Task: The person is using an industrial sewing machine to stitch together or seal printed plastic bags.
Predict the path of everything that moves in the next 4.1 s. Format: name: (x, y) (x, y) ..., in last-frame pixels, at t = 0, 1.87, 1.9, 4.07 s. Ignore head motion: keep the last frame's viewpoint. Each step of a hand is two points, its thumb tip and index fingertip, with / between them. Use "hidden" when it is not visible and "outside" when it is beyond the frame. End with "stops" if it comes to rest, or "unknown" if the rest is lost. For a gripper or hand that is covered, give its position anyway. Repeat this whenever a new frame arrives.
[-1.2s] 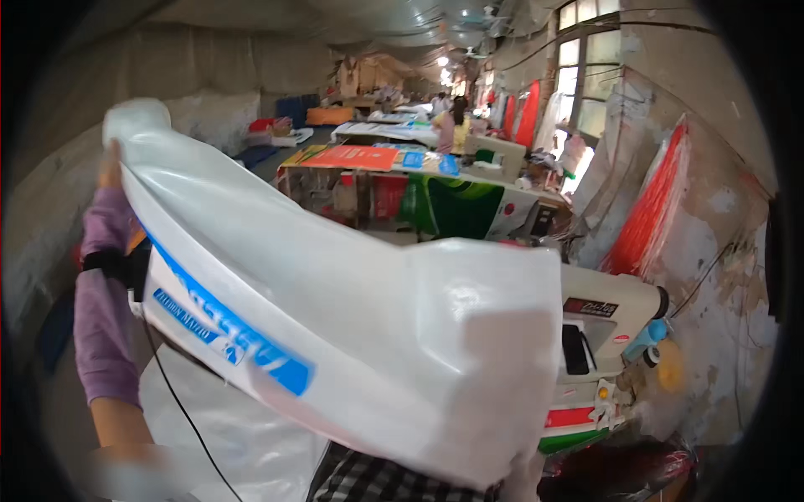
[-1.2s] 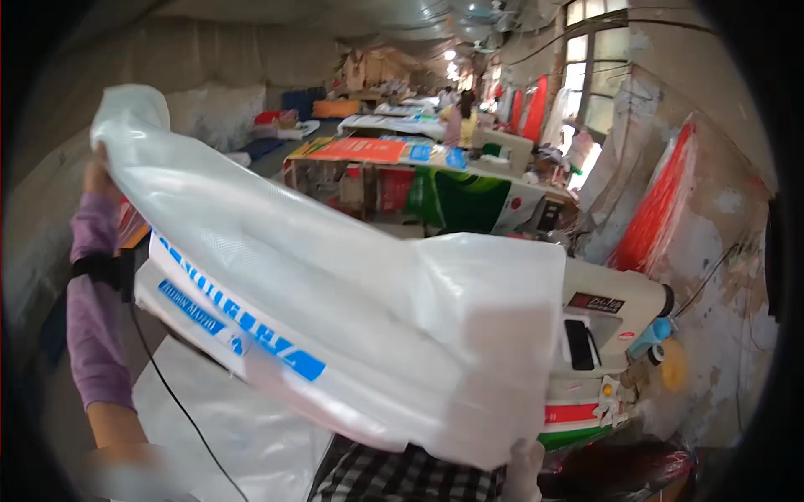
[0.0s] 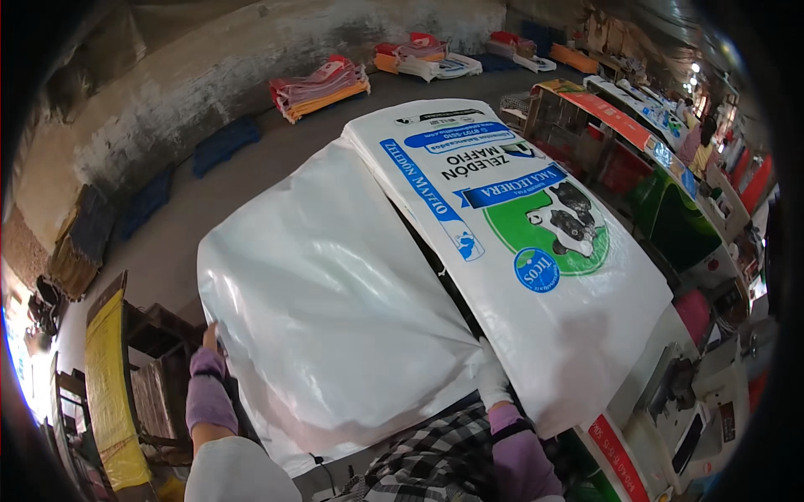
white printed woven plastic bag: (337, 307) (411, 325) stops
white printed woven plastic bag: (528, 238) (638, 312) (632, 306) (593, 336)
left hand: (212, 320)/(221, 323) (553, 389)/(567, 376) (556, 382)/(566, 370) (593, 181)/(600, 182)
right hand: (486, 358)/(485, 338) (475, 434)/(474, 424) (477, 442)/(477, 430) (567, 477)/(573, 465)

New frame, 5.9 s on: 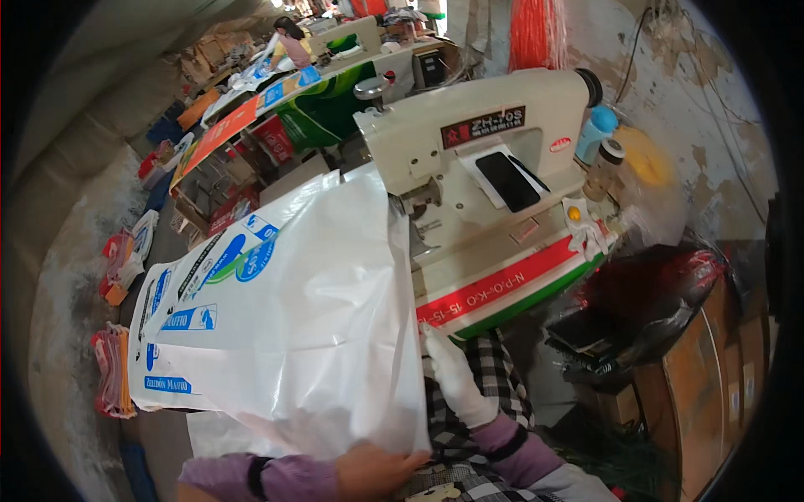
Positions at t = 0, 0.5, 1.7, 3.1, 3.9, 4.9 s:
white printed woven plastic bag: (308, 320) (337, 279) (294, 317) (290, 282) (288, 251) (232, 287)
left hand: (416, 477)/(414, 466) (310, 290)/(317, 280) (386, 460)/(379, 455) (324, 287)/(312, 265) (303, 320)/(294, 312) (69, 278)/(76, 284)
right hand: (422, 354)/(418, 333) (444, 331)/(441, 297) (420, 442)/(418, 428) (442, 362)/(450, 351) (418, 344)/(430, 338) (472, 317)/(474, 313)

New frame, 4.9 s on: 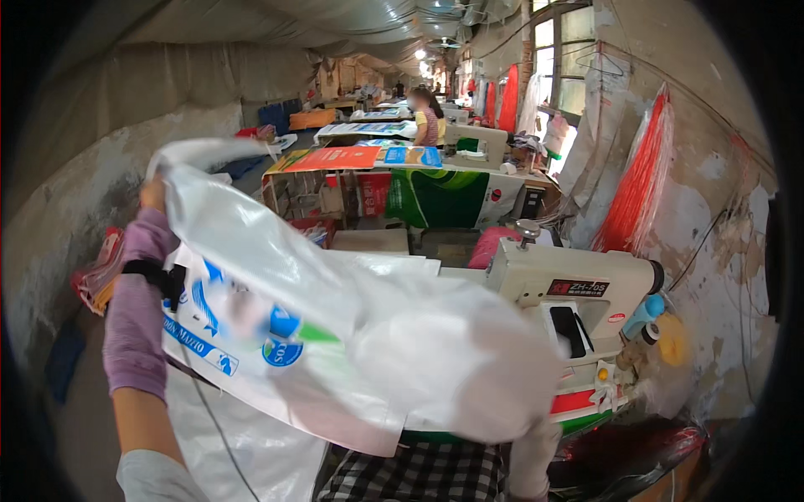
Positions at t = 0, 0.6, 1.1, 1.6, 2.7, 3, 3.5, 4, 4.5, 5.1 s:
white printed woven plastic bag: (352, 307) (229, 388) (170, 457) (193, 463) (228, 425) stops
white printed woven plastic bag: (270, 345) (270, 345) (270, 345) (270, 345) (317, 315) (317, 320) (317, 329) (325, 331) (317, 319) (312, 308)
left hand: (163, 175)/(163, 185) (129, 427)/(122, 413) (109, 498)/(92, 483) outside (380, 410)/(380, 400) (374, 404)/(370, 401) (374, 395)/(368, 390) (381, 397)/(368, 390) (348, 368)/(349, 369) (347, 408)/(342, 399)
right hand: (523, 411)/(522, 410) (379, 422)/(374, 401) (312, 434)/(294, 421) (352, 433)/(336, 420) (352, 485)/(348, 481) (375, 472)/(366, 458) (424, 408)/(421, 402) (414, 384)/(416, 373) (376, 385)/(394, 357) (334, 442)/(333, 439)

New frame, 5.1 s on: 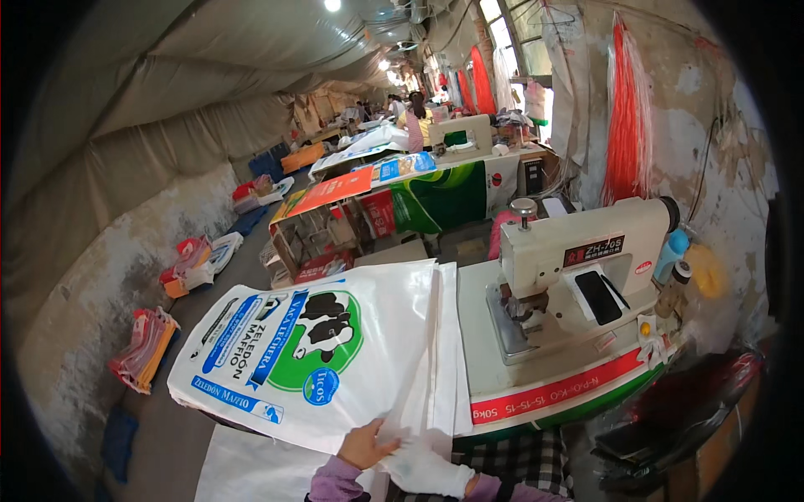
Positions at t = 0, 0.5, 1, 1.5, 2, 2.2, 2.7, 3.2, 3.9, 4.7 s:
white printed woven plastic bag: (327, 351) (327, 396) (337, 412) (409, 391) (448, 411) (454, 404) (419, 336) (399, 372) (411, 382) (415, 360)
left hand: (391, 435)/(385, 427) outside outside (415, 282)/(426, 275) (483, 323)/(492, 323) (499, 340)/(503, 336) (396, 311)/(390, 295) outside outside (468, 479)/(506, 470)
right hand: (384, 472)/(383, 468) (459, 372)/(459, 354) (475, 389)/(460, 385) (540, 460)/(537, 445) outside/(557, 495) (546, 487)/(542, 479) (517, 376)/(518, 365) (517, 374)/(515, 365) (507, 464)/(526, 425) (512, 389)/(515, 367)

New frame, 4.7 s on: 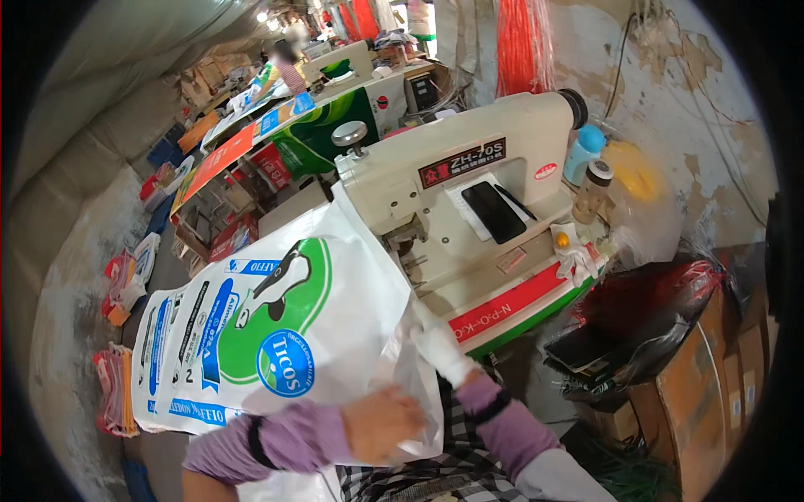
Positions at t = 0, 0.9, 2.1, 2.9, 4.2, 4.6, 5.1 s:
white printed woven plastic bag: (301, 320) (257, 349) (322, 300) (286, 309) (219, 397) (251, 419) outside
left hand: (377, 446)/(420, 429) (217, 453)/(201, 444) (265, 352)/(259, 341) (314, 417)/(311, 387) (94, 477)/(96, 462) outside unknown
right hand: (418, 327)/(417, 303) (367, 345)/(362, 327) (443, 387)/(450, 376) (404, 397)/(428, 388) outside (321, 354)/(292, 334) (286, 453)/(266, 452)

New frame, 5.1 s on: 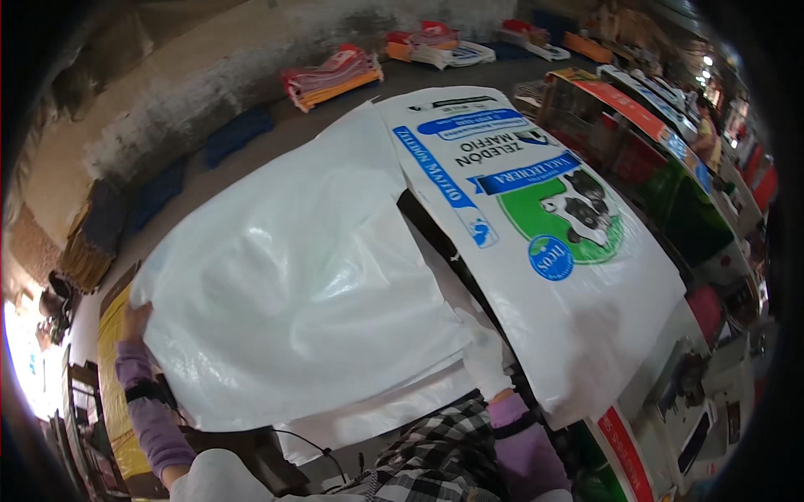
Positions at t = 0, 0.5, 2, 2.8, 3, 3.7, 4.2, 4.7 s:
white printed woven plastic bag: (308, 295) (343, 302) (389, 314) (371, 301) (368, 305) (494, 325) stops
left hand: (141, 310)/(143, 307) (272, 409)/(274, 413) (243, 304)/(243, 301) (268, 402)/(272, 408) (268, 406)/(272, 411) (349, 427)/(342, 396) (539, 382)/(559, 368) (587, 359)/(582, 354)
right hand: (474, 344)/(463, 318) (508, 360)/(509, 337) (498, 356)/(505, 346) (506, 363)/(509, 342) (500, 370)/(504, 353) (448, 395)/(452, 382) (502, 420)/(504, 410) (584, 452)/(588, 441)

